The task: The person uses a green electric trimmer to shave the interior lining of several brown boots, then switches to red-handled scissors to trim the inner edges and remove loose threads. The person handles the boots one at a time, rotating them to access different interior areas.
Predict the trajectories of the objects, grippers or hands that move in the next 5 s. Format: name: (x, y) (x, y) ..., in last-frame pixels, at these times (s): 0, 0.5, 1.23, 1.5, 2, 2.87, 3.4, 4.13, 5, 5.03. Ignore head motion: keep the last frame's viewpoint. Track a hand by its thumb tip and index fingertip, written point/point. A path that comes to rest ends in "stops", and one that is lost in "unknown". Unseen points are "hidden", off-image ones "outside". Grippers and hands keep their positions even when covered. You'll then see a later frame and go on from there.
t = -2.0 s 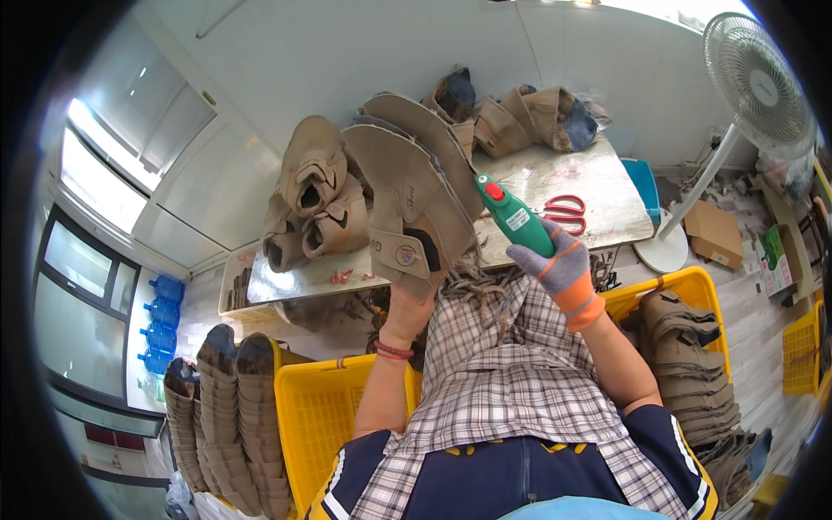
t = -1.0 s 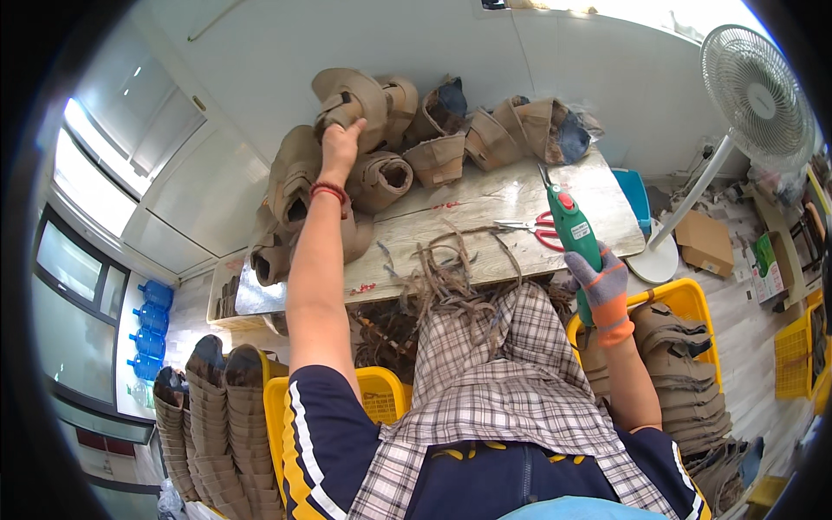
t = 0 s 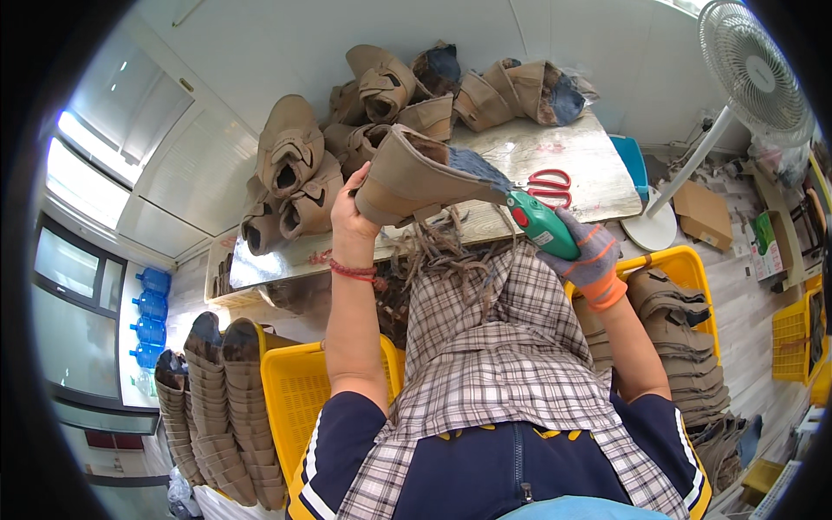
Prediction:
green electric trimmer: (541, 225) (524, 226) (502, 205) (506, 197) (518, 188) (598, 193) (573, 196) (515, 234) (494, 234) (493, 233)
brown boot upper: (419, 177) (429, 176) (414, 161) (413, 150) (437, 172) (337, 108) stops
brown boot upper: (481, 103) (481, 103) (481, 103) (481, 103) (481, 103) (475, 104) (439, 140) (387, 200) (410, 193) (408, 189)
left hand: (359, 168)/(376, 155) (380, 162)/(399, 153) (414, 196)/(413, 172) (433, 220)/(435, 204) (440, 249)/(454, 227) (466, 116)/(467, 122) (399, 125)/(412, 121) (332, 199)/(346, 185) (357, 189)/(378, 174) (357, 190)/(378, 173)
right hand: (540, 254)/(561, 210) (524, 257)/(542, 211) (496, 239)/(514, 201) (499, 230)/(516, 197) (513, 212)/(521, 200) (595, 219)/(597, 219) (568, 221)/(575, 208) (522, 260)/(536, 216) (497, 266)/(512, 216) (496, 265)/(512, 215)

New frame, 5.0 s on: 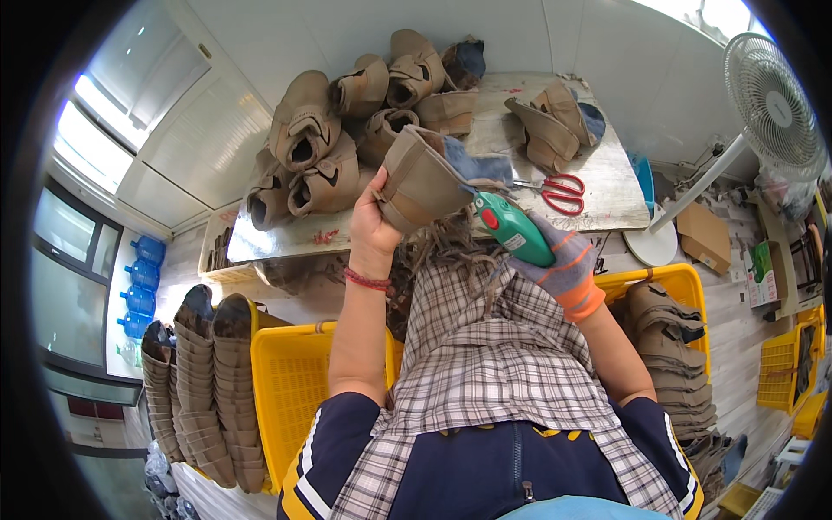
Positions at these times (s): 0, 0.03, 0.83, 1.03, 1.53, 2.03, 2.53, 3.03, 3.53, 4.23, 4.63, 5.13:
green electric trimmer: (512, 230) (512, 229) (520, 207) (519, 212) (532, 192) (594, 194) (636, 209) (576, 201) (537, 225) (528, 229) (520, 216) (519, 198)
brown boot upper: (432, 179) (430, 176) (434, 155) (440, 155) (451, 156) (413, 68) (434, 33) stops
brown boot upper: (543, 135) (543, 135) (543, 135) (543, 135) (543, 135) (543, 135) (546, 136) (446, 130) (411, 171) (437, 179) (437, 163) (429, 143)
left hand: (377, 170)/(400, 157) (378, 170)/(400, 156) (433, 199)/(431, 170) (440, 199)/(441, 174) (453, 229)/(464, 206) (420, 115)/(403, 90) (548, 157)/(542, 161) (397, 128)/(411, 120) (352, 175)/(368, 165) (387, 173)/(404, 164) (401, 180)/(414, 156) (445, 209)/(448, 189)
right hand: (512, 262)/(533, 214) (511, 261)/(532, 213) (510, 239)/(531, 200) (512, 243)/(534, 204) (524, 221)/(538, 200) (586, 216)/(590, 207) (626, 229)/(625, 228) (568, 227)/(587, 199) (537, 251)/(558, 209) (530, 256)/(549, 211) (514, 250)/(535, 207) (511, 233)/(532, 200)

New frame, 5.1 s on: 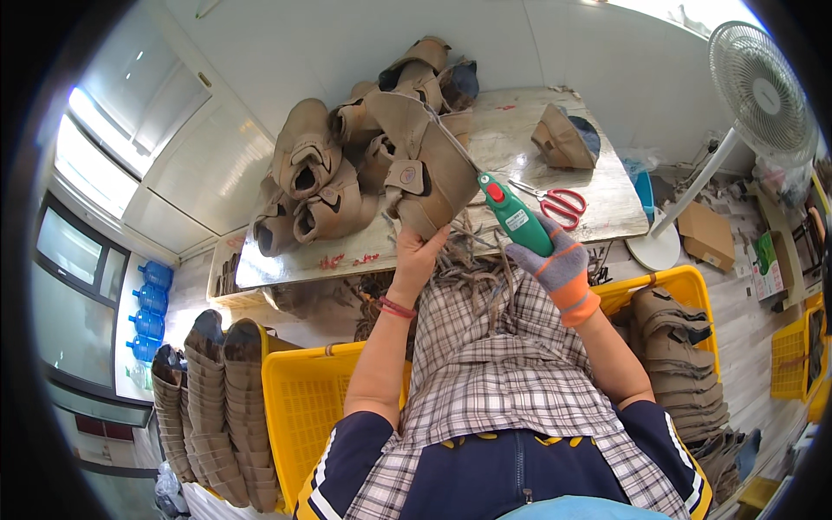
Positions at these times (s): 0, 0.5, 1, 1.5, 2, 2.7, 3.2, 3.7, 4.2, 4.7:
green electric trimmer: (515, 216) (535, 206) (603, 196) (639, 217) (622, 229) (540, 229) (521, 255) (516, 255) (505, 244) (502, 221)
brown boot upper: (426, 166) (459, 186) (400, 58) (394, 79) stops
brown boot upper: (566, 138) (566, 138) (566, 138) (574, 142) (492, 188) (398, 199) (392, 215) (416, 212) (420, 184) (417, 172)
left hand: (445, 230)/(447, 210) (462, 267)/(471, 251) (411, 106)/(395, 88) (540, 132)/(544, 146) (488, 220)/(480, 221) (339, 190)/(356, 179) (336, 217)/(341, 208) (361, 206)/(365, 200) (381, 213)/(389, 187) (430, 234)/(433, 218)
right hand: (509, 250)/(528, 216) (528, 233)/(537, 214) (598, 218)/(598, 215) (633, 236)/(629, 245) (617, 254)/(617, 255) (539, 260)/(558, 219) (531, 277)/(542, 235) (522, 281)/(537, 235) (504, 278)/(522, 228) (498, 256)/(516, 213)

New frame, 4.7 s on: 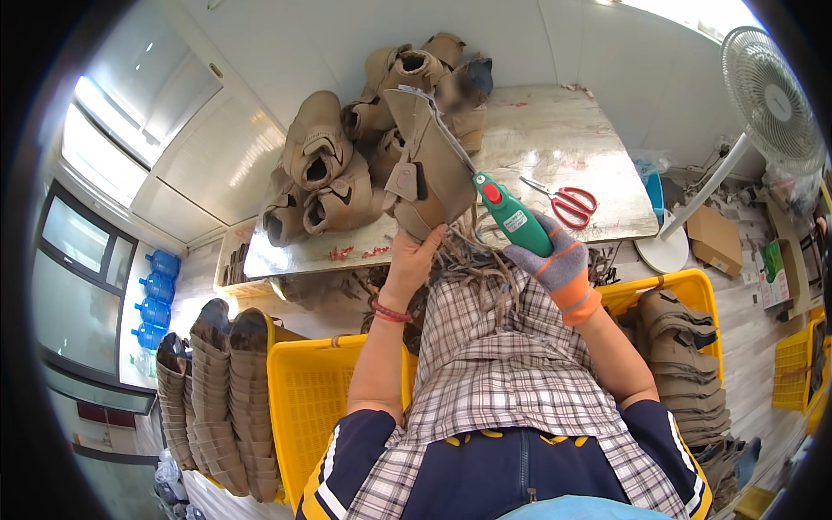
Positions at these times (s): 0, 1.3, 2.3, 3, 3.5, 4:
green electric trimmer: (512, 217) (620, 160) (592, 176) stops
brown boot upper: (428, 166) (516, 123) (527, 143) stops
brown boot upper: (342, 203) (342, 203) (342, 203) (342, 203) (342, 203) (339, 220)
bunch of brown trimming scraps: (472, 264) (472, 264) (450, 243) (398, 298) stops
left hand: (440, 228)/(443, 212) (513, 143)/(520, 141) (523, 246)/(514, 215) (361, 265)/(357, 259) (335, 241)/(330, 235) (315, 240)/(305, 234)
right hand: (507, 252)/(526, 210) (607, 171)/(623, 171) (562, 203)/(571, 188) (564, 203)/(573, 188) (566, 217)/(575, 201) (566, 230)/(573, 211)

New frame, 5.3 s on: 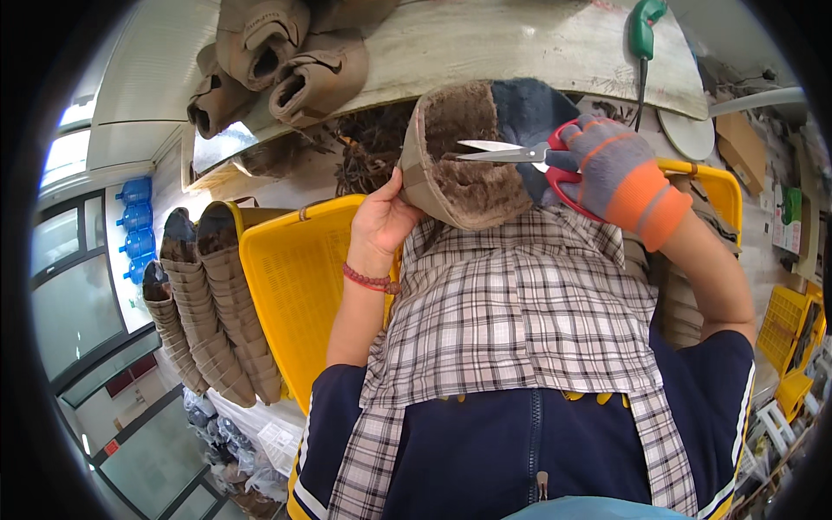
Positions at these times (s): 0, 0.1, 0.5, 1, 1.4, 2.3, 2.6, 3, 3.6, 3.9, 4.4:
red-handled scissors: (539, 156) (531, 161) (517, 162) (535, 153) (520, 166) (517, 159) (546, 166) (555, 138) (520, 70) (497, 70) (530, 62)
brown boot upper: (478, 152) (478, 153) (481, 160) (468, 163) (472, 172) (472, 184) stops
brown boot upper: (318, 79) (318, 79) (318, 79) (318, 79) (318, 79) (318, 79) (318, 79) (318, 77) (428, 60) (445, 73) (448, 72)
left hand: (393, 169)/(412, 158) (393, 172)/(413, 160) (399, 172)/(417, 159) (387, 187)/(414, 175) (396, 175)/(412, 163) (389, 180)/(409, 169) (337, 165)/(321, 147) (286, 110)/(277, 103) (325, 110)/(338, 94) (350, 109)/(365, 94) (353, 108)/(365, 90)
right hand: (557, 180)/(567, 145) (548, 177)/(556, 150) (534, 178)/(542, 155) (556, 168)/(563, 142) (548, 179)/(553, 154) (536, 170)/(543, 150) (562, 185)/(570, 159) (569, 163)/(581, 134) (545, 93)/(555, 62) (521, 88)/(532, 58) (543, 88)/(559, 62)

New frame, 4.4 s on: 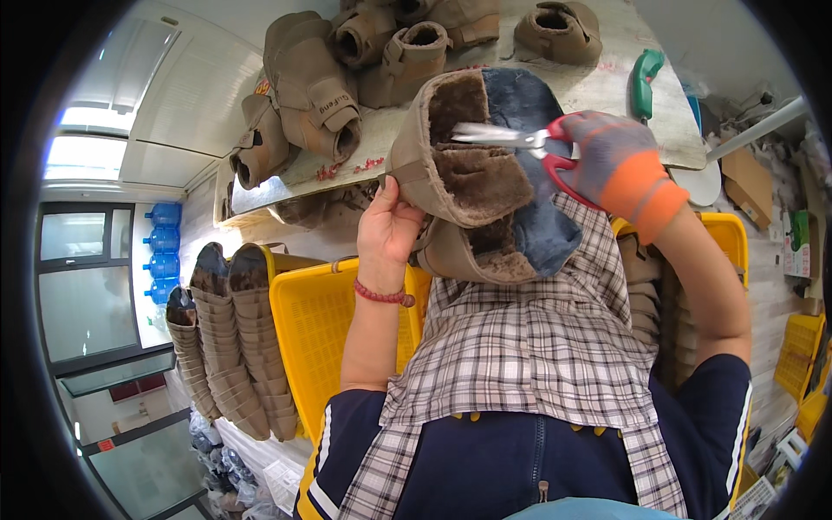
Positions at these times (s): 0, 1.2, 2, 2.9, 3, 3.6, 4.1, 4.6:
red-handled scissors: (537, 140) (559, 224) (631, 209) (459, 163) (456, 161) (640, 127) (587, 213) (604, 226)
brown boot upper: (498, 244) (548, 232) (545, 255) (545, 255) (545, 255) (545, 255) (516, 238) (508, 252)
brown boot upper: (471, 147) (501, 240) (490, 247) (490, 247) (490, 247) (490, 247) (478, 233) (473, 252)
brown boot upper: (407, 61) (407, 61) (384, 69) (436, 156) (434, 155) (565, 136) (566, 236) (564, 242)
left hand: (389, 175)/(399, 158) (443, 209)/(444, 204) (368, 105)/(358, 94) (376, 202)/(388, 181) (378, 200)/(390, 177) (518, 180)/(508, 127) (457, 214)/(477, 208) (312, 184)/(330, 180)
right hand: (549, 161)/(563, 134) (532, 243)/(531, 228) (605, 230)/(619, 196) (496, 174)/(503, 158) (495, 177)/(504, 159) (587, 145)/(595, 115) (545, 243)/(551, 211) (592, 248)/(578, 236)

